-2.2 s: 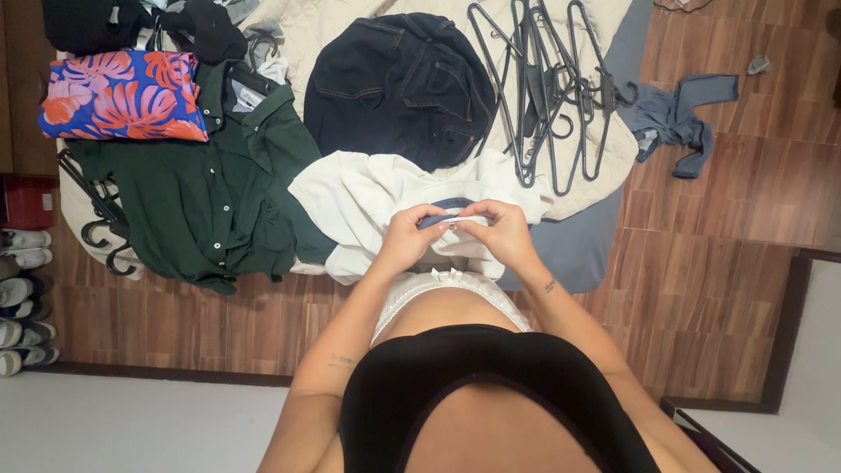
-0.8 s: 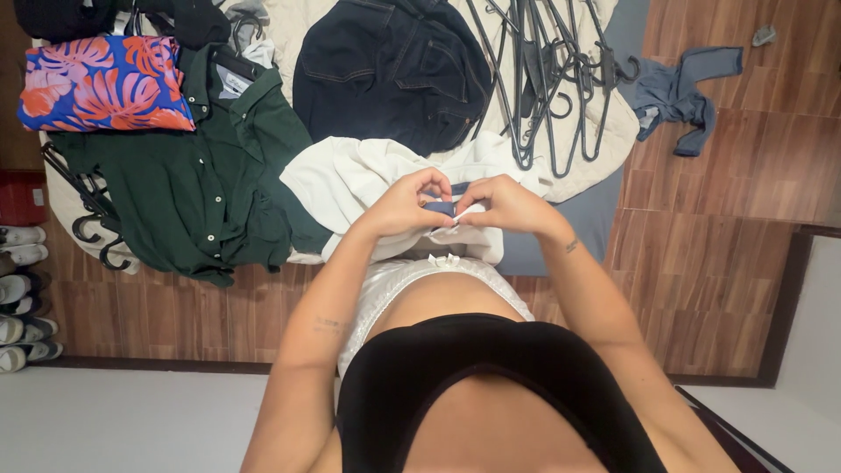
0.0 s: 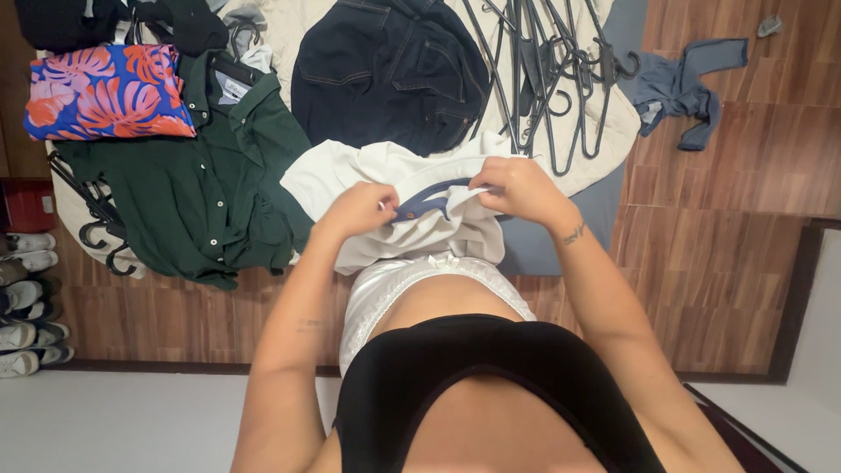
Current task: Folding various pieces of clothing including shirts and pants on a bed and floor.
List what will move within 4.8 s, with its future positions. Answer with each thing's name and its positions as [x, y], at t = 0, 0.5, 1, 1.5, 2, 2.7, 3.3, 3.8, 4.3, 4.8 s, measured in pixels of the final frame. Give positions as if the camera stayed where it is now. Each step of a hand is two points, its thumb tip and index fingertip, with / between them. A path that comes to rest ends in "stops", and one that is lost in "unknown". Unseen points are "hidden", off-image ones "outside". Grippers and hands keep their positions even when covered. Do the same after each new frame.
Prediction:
left hand: [393, 215]/[395, 206] [410, 171]/[411, 171] [433, 190]/[432, 175] [438, 203]/[440, 187] [439, 209]/[439, 193] [428, 223]/[433, 199] [418, 184]/[420, 177] [439, 196]/[436, 174] [435, 187]/[434, 178] [441, 186]/[437, 176]
right hand: [483, 194]/[476, 187] [475, 188]/[470, 179] [453, 193]/[441, 186] [448, 199]/[448, 178] [451, 207]/[449, 186] [463, 209]/[457, 191] [447, 193]/[441, 186] [446, 190]/[443, 181] [447, 186]/[445, 178] [451, 182]/[452, 172]

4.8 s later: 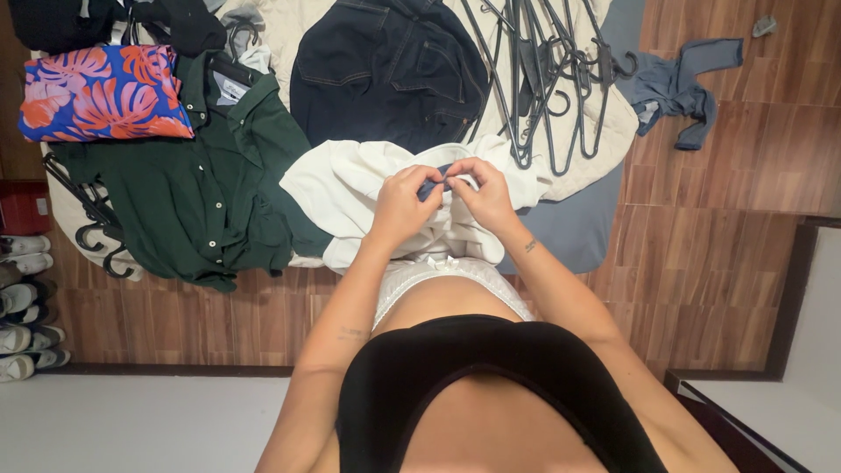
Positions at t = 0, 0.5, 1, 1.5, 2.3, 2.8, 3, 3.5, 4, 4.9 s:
white polo shirt with navy collar trim: [388, 197] [386, 196] [387, 197] [402, 194] [431, 211] [477, 200] [498, 191] [521, 200] [511, 205] [444, 195]
left hand: [440, 188]/[436, 178] [437, 198]/[436, 189] [438, 202]/[433, 188] [387, 225]/[397, 221] [388, 172]/[401, 158] [423, 233]/[398, 176] [430, 265]/[422, 240] [425, 230]/[422, 215] [227, 160]/[224, 152] [328, 219]/[293, 200]
right hand: [450, 183]/[451, 174] [446, 192]/[452, 184] [445, 191]/[452, 188] [482, 205]/[474, 199] [535, 187]/[536, 159] [598, 158]/[585, 144] [622, 147]/[614, 147] [634, 181]/[635, 177] outside/[817, 190] [558, 214]/[563, 206]

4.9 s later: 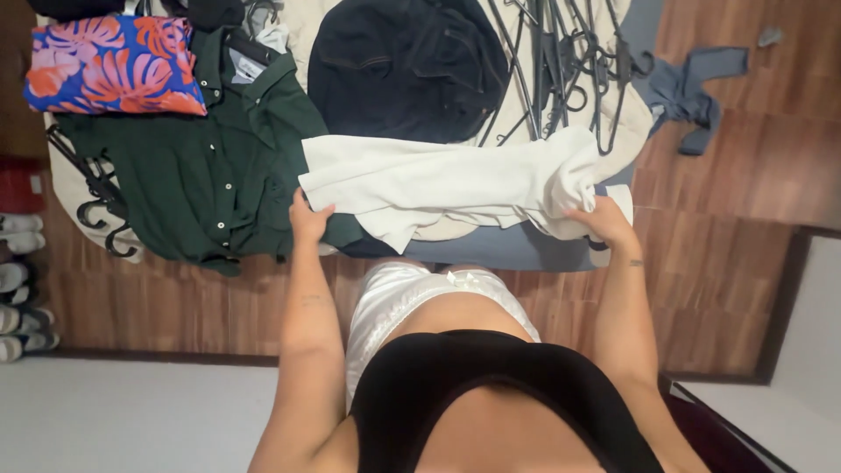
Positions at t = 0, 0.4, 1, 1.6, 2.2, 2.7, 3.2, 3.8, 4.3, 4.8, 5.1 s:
white polo shirt with navy collar trim: [453, 184] [476, 151] [449, 136] [434, 138] [435, 78] [450, 44] [421, 158] [419, 153] [419, 154] [422, 146] [439, 147]
left hand: [335, 205]/[300, 185] [251, 102]/[251, 91] [325, 124]/[298, 103] [303, 109]/[301, 121] outside [131, 73]/[103, 36] [237, 216]/[227, 210] [328, 190]/[314, 156] [414, 178]/[415, 164] [481, 211]/[489, 207] [393, 135]/[393, 115]
right hand: [568, 207]/[572, 199] [716, 147]/[707, 135] [559, 173]/[573, 140] [516, 174]/[514, 182] [807, 21]/[801, 19] [785, 86]/[782, 93] [588, 220]/[592, 227] [554, 208]/[573, 188] [529, 177]/[549, 159] [551, 222]/[544, 219] [546, 157]/[548, 145]

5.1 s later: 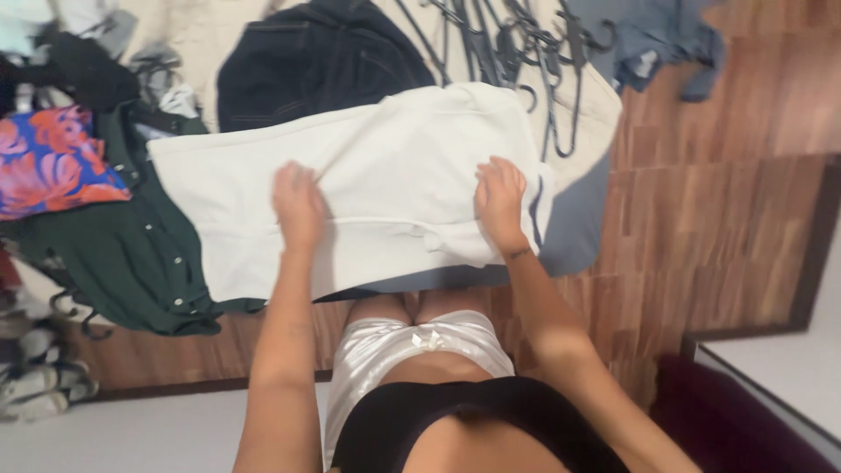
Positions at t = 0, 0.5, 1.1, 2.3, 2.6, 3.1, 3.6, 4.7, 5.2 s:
white polo shirt with navy collar trim: [368, 191] [372, 195] [366, 186] [365, 230] [363, 227] [370, 221] [362, 222] [378, 223] [364, 227]
left hand: [314, 190]/[309, 170] [229, 158]/[224, 152] [217, 135]/[213, 122] [213, 262]/[216, 267] [287, 262]/[267, 225] [377, 213]/[341, 185] [424, 245]/[413, 254] [434, 229]/[421, 205] [381, 244]/[364, 203]
right hand: [484, 182]/[483, 169] [507, 99]/[516, 97] [518, 86]/[536, 90] [521, 234]/[511, 240] [504, 214]/[512, 204] [527, 173]/[564, 153] [502, 228]/[502, 228] [515, 220]/[527, 206] [514, 234]/[513, 191]

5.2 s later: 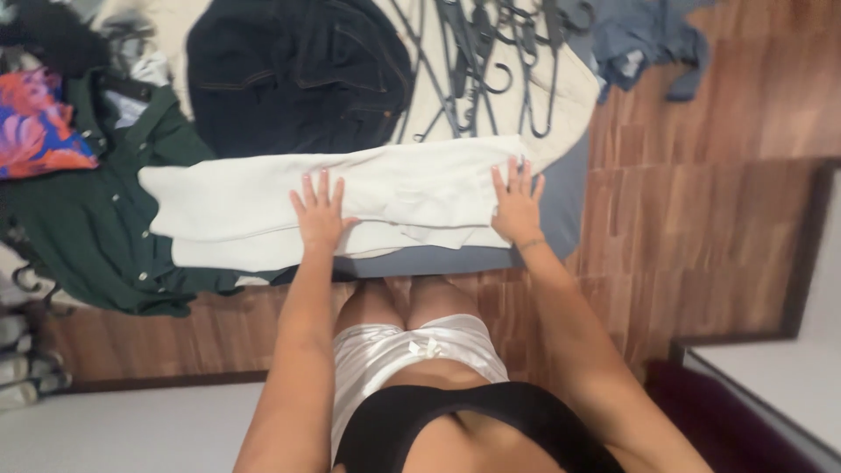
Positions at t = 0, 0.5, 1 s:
left hand: [359, 222]/[342, 178] [217, 209]/[190, 209] [201, 223]/[189, 217]
right hand: [494, 214]/[493, 168] [364, 223]/[376, 166] [227, 232]/[247, 196]

